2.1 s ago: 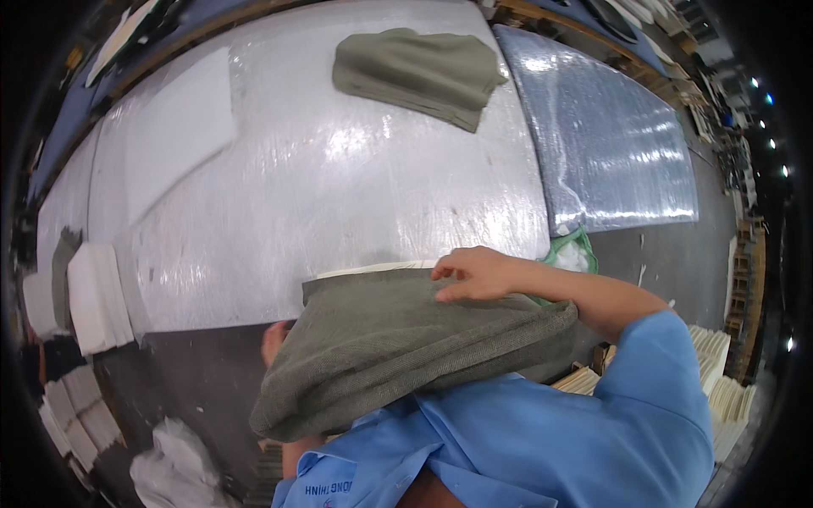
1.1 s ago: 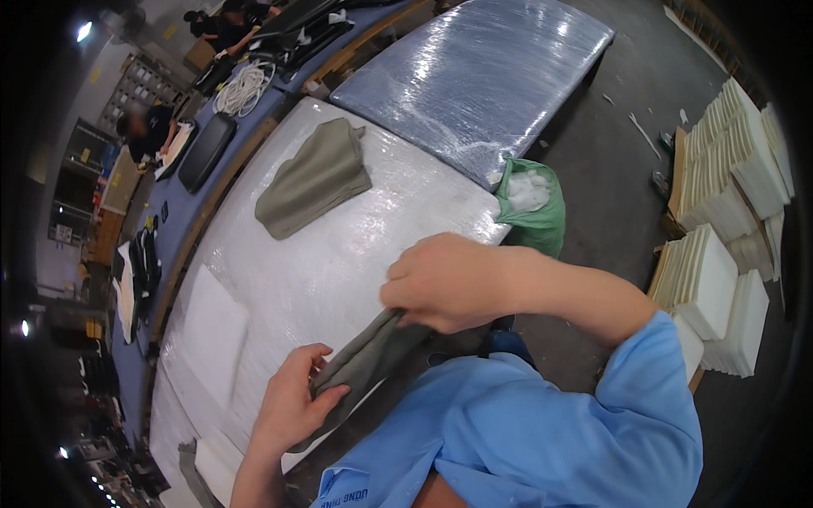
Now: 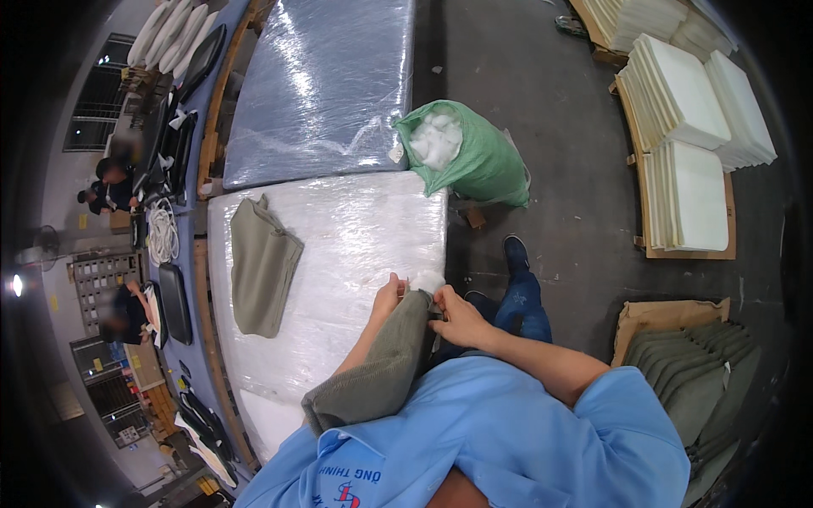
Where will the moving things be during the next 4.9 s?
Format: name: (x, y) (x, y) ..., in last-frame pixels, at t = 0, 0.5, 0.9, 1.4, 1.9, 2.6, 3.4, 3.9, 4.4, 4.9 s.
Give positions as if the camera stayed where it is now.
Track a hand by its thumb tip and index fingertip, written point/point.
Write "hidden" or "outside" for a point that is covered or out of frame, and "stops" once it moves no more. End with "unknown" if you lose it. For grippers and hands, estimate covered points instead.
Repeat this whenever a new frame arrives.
olive green fabric cushion: (385, 366) (393, 371) (407, 373) (441, 377) (443, 387) (418, 374) (404, 376) (439, 389) (468, 379) (449, 385)
left hand: (392, 269)/(413, 284) (409, 278)/(413, 289) (416, 287)/(415, 288) (435, 258)/(430, 263) (435, 259)/(430, 262) (421, 271)/(422, 290) (400, 314)/(401, 333) (402, 301)/(402, 316) (405, 284)/(415, 302) (351, 403)/(352, 406)
right hand: (432, 324)/(434, 297) (443, 302)/(439, 305) (451, 282)/(438, 294) (451, 272)/(458, 288) (448, 270)/(454, 287) (469, 275)/(457, 295) (465, 290)/(451, 304) (463, 280)/(459, 303) (484, 272)/(472, 290) (472, 231)/(474, 244)

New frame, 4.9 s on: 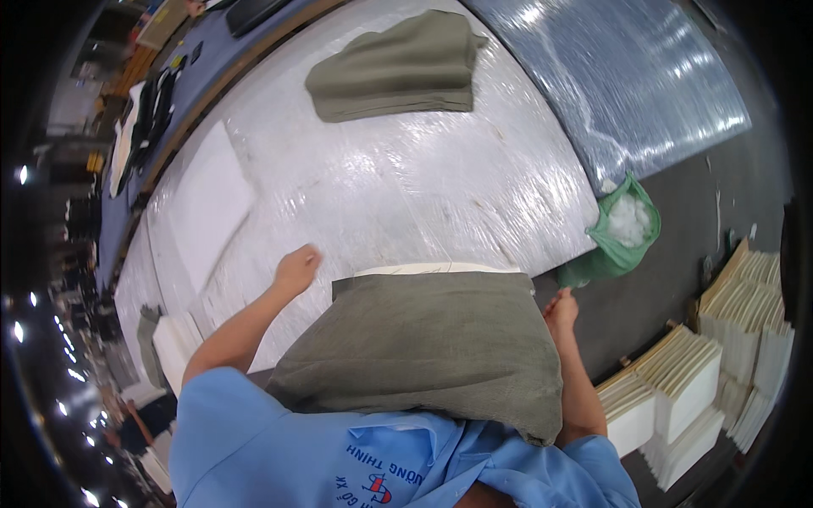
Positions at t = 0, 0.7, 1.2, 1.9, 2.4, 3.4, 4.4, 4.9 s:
olive green fabric cushion: (426, 345) (438, 314) (463, 258) (456, 238) (434, 246) (432, 256) (441, 264) (475, 276)
left hand: (329, 256)/(324, 257) (410, 302)/(422, 298) (422, 288)/(431, 285) (420, 280)/(424, 274) (421, 294)/(426, 285) (433, 311)/(431, 301) (405, 343)/(413, 323) (414, 333)/(427, 310)
right hand: (565, 282)/(553, 288) (424, 261)/(450, 256) (402, 259)/(428, 253) (400, 251)/(425, 247) (377, 280)/(406, 266) (377, 320)/(389, 298) (378, 330)/(383, 313) (383, 327)/(393, 313)

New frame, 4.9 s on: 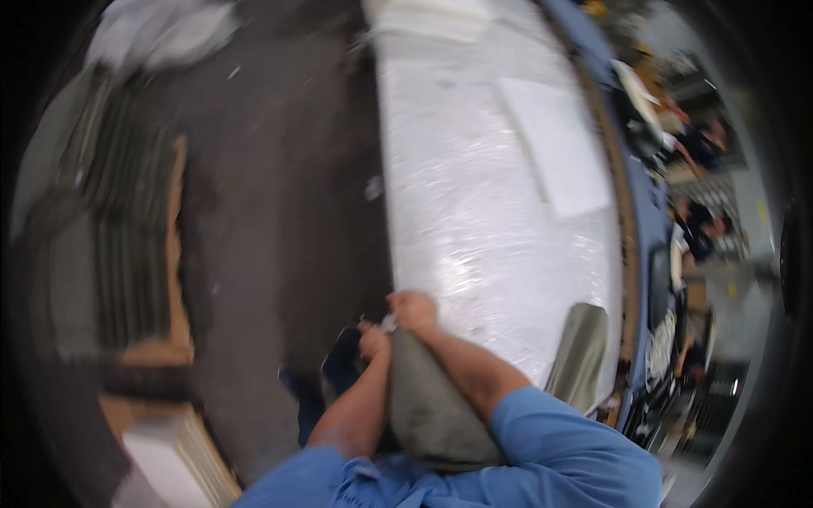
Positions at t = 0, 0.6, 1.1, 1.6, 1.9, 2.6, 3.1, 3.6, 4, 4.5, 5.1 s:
olive green fabric cushion: (429, 406) (409, 396) (417, 388) (409, 387) (424, 382) (413, 418) (404, 426) (404, 414) (440, 425) (449, 467) (541, 485)
left hand: (359, 314)/(377, 331) (387, 314)/(413, 326) (370, 317)/(383, 330) (387, 310)/(388, 322) (386, 310)/(384, 321) (382, 350)/(393, 363) (386, 366)/(379, 377) (383, 360)/(370, 364) (392, 323)/(379, 330) (424, 430)/(419, 382) (385, 468)/(405, 435)
right hand: (388, 294)/(396, 305) (399, 308)/(404, 317) (403, 314)/(407, 319) (423, 320)/(428, 331) (433, 337)/(432, 342) (443, 345)/(440, 351) (455, 352)/(455, 362) (456, 349)/(459, 354) (558, 449)/(555, 448) outside/(470, 498) outside/(583, 502)

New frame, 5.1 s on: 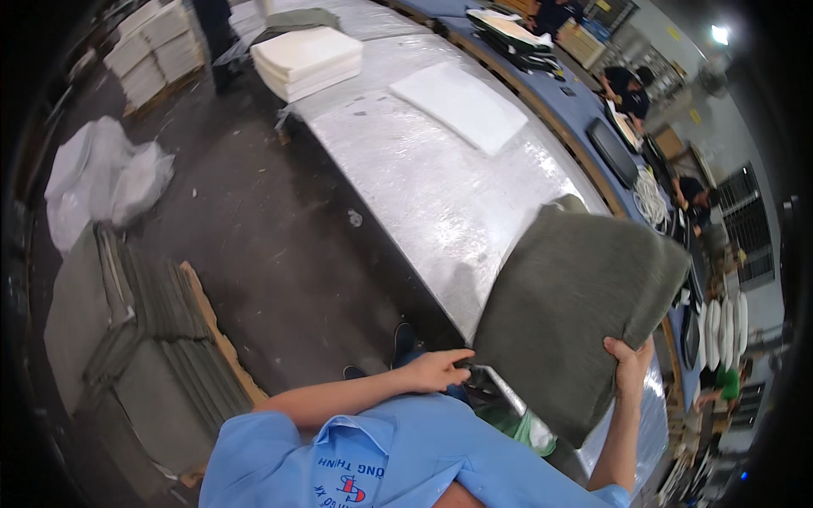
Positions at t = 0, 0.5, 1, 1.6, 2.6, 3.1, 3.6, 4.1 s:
olive green fabric cushion: (578, 315) (478, 276) (488, 282) (486, 278) (494, 287) (491, 309) (490, 308) (487, 337)
left hand: (466, 369)/(468, 344) (433, 311)/(410, 285) (428, 300)/(414, 294) (423, 296)/(423, 293) (398, 300)/(411, 301) (402, 309)/(416, 312) (392, 308)/(412, 301) unknown
right hand: (611, 340)/(624, 314) (552, 283)/(532, 258) (439, 249)/(432, 245) (403, 272)/(422, 271) (395, 280)/(411, 276) (393, 289)/(404, 288) (435, 268)/(440, 269) (461, 270)/(469, 276)

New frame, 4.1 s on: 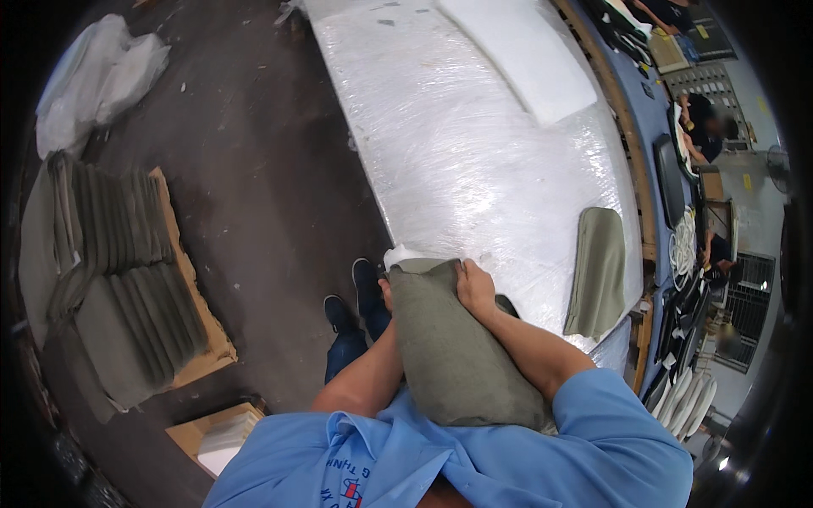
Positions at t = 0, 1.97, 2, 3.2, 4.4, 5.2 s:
olive green fabric cushion: (457, 353) (428, 367) (426, 369) (407, 367) (499, 326) (450, 297)
right hand: (457, 263)/(465, 271) (450, 297)/(446, 295) (456, 301)/(452, 299) (488, 340)/(485, 338) (499, 417)/(493, 396) (424, 357)/(424, 350)

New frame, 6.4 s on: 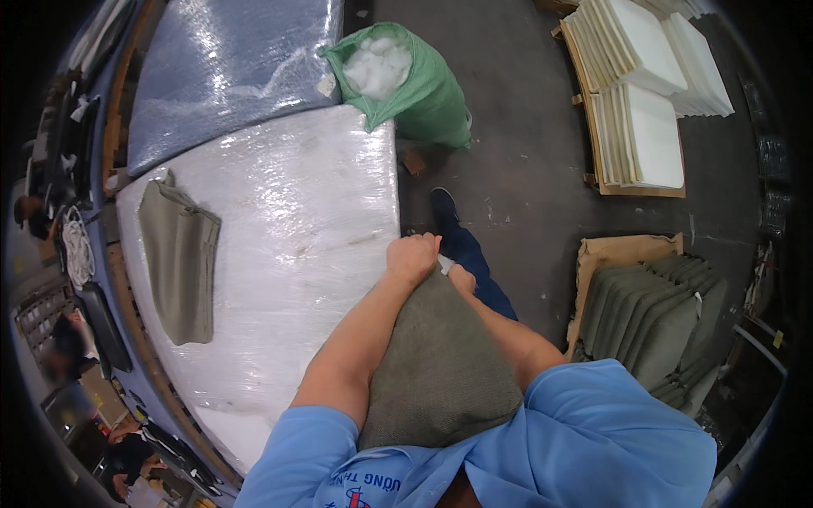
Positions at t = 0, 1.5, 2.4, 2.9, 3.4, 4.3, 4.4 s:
olive green fabric cushion: (438, 366) (403, 375) (386, 358) (396, 353) (382, 340) (389, 391) (389, 389)
left hand: (440, 238)/(425, 248) (426, 265)/(420, 263) (453, 255)/(446, 250) (458, 251)/(452, 246) (450, 248)/(444, 242) (299, 427)/(300, 424) (298, 429)/(307, 430)
right hand: (453, 266)/(453, 275) (438, 259)/(432, 274) (444, 270)/(438, 282) (433, 279)/(439, 281) (441, 266)/(438, 276) (474, 351)/(448, 353) (463, 332)/(440, 336)

